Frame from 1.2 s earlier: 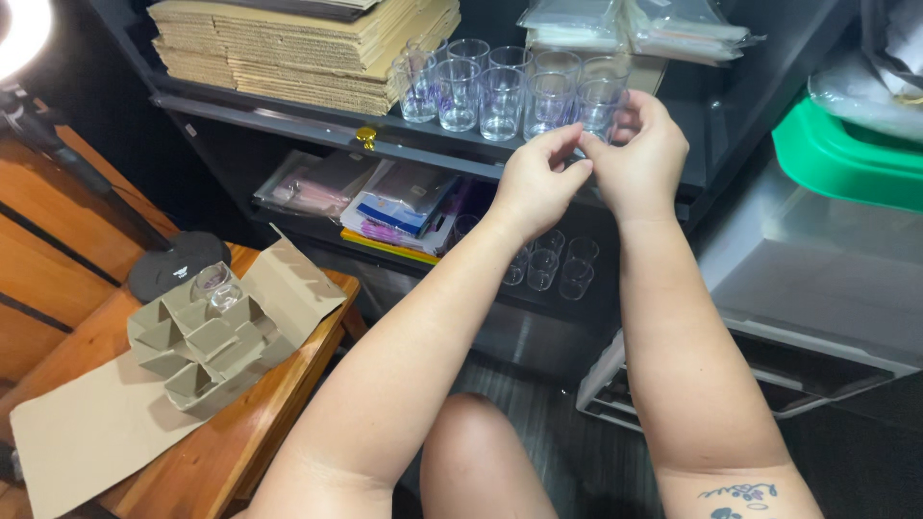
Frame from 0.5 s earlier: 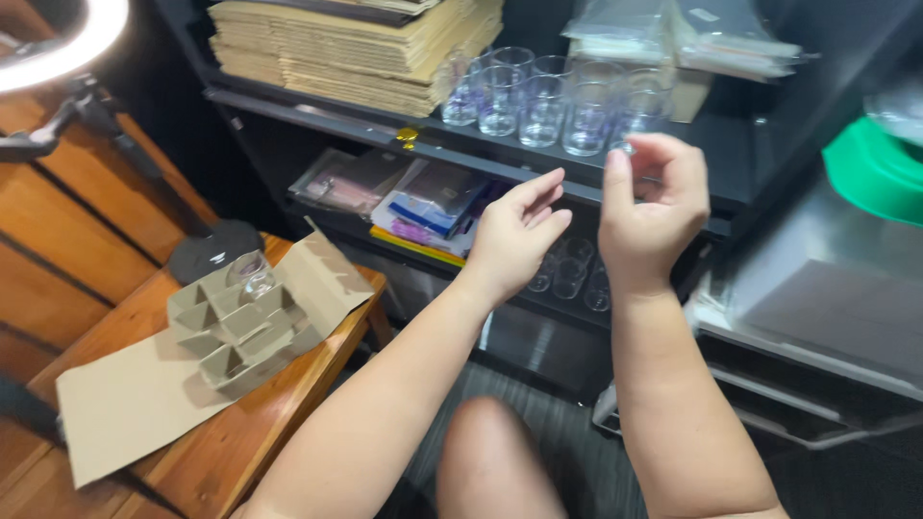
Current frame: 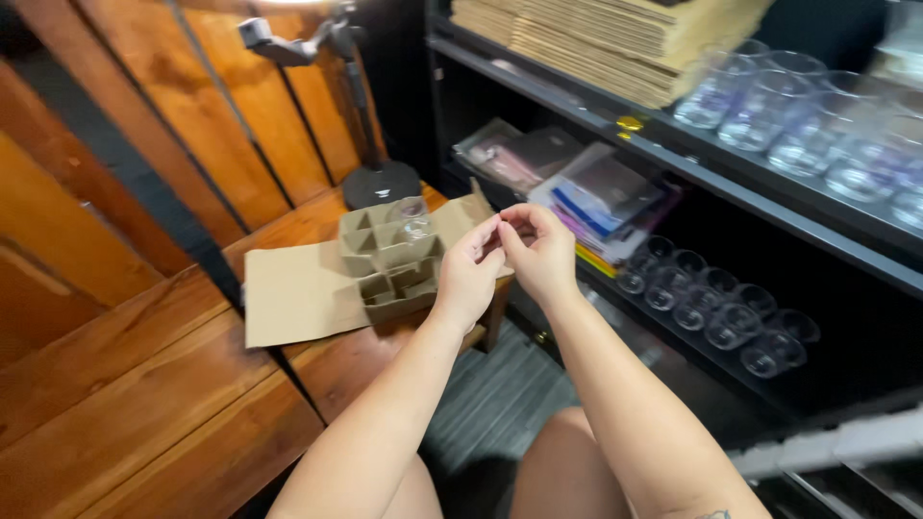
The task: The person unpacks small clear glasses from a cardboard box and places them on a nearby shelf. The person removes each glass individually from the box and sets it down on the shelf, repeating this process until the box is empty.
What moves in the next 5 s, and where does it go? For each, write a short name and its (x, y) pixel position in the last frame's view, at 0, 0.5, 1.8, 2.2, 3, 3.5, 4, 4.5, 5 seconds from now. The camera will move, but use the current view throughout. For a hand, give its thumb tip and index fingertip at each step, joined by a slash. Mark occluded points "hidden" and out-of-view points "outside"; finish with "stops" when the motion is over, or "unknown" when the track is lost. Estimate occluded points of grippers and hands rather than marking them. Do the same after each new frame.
small clear glass: (411, 219) (411, 221) (429, 193) (458, 206) (491, 222) (702, 222) outside outside outside
left hand: (505, 249)/(502, 214) (399, 237)/(401, 220) (412, 190)/(395, 193) (452, 209)/(430, 195) (502, 235)/(468, 203) (721, 249)/(682, 204) outside outside outside
right hand: (503, 224)/(503, 215) (422, 227)/(439, 218) (425, 200)/(444, 185) (444, 232)/(469, 196) (488, 240)/(505, 215) (693, 249)/(737, 215) outside outside outside

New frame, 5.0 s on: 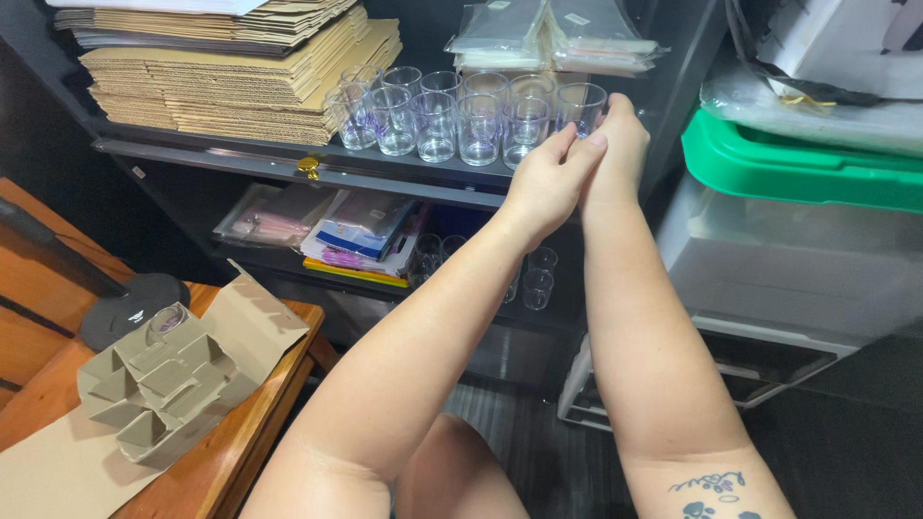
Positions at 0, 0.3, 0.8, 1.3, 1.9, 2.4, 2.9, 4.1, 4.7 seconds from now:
small clear glass: (169, 323) (169, 323) (169, 323) (169, 323) (159, 323) (142, 322) (94, 306) (206, 326) (431, 212)
left hand: (604, 133)/(570, 127) (617, 194)/(583, 148) (373, 344)/(338, 309) (184, 366)/(160, 354) (129, 337)/(143, 329) (138, 345)/(131, 327) (92, 327)/(71, 304) (208, 343)/(182, 317) (416, 227)/(412, 204)
right hand: (587, 129)/(619, 102) (581, 149)/(631, 101) (332, 309)/(319, 301) (164, 354)/(156, 353) (167, 330)/(182, 311) (144, 338)/(156, 307) (95, 327)/(96, 273) (197, 362)/(208, 293) (419, 241)/(447, 185)

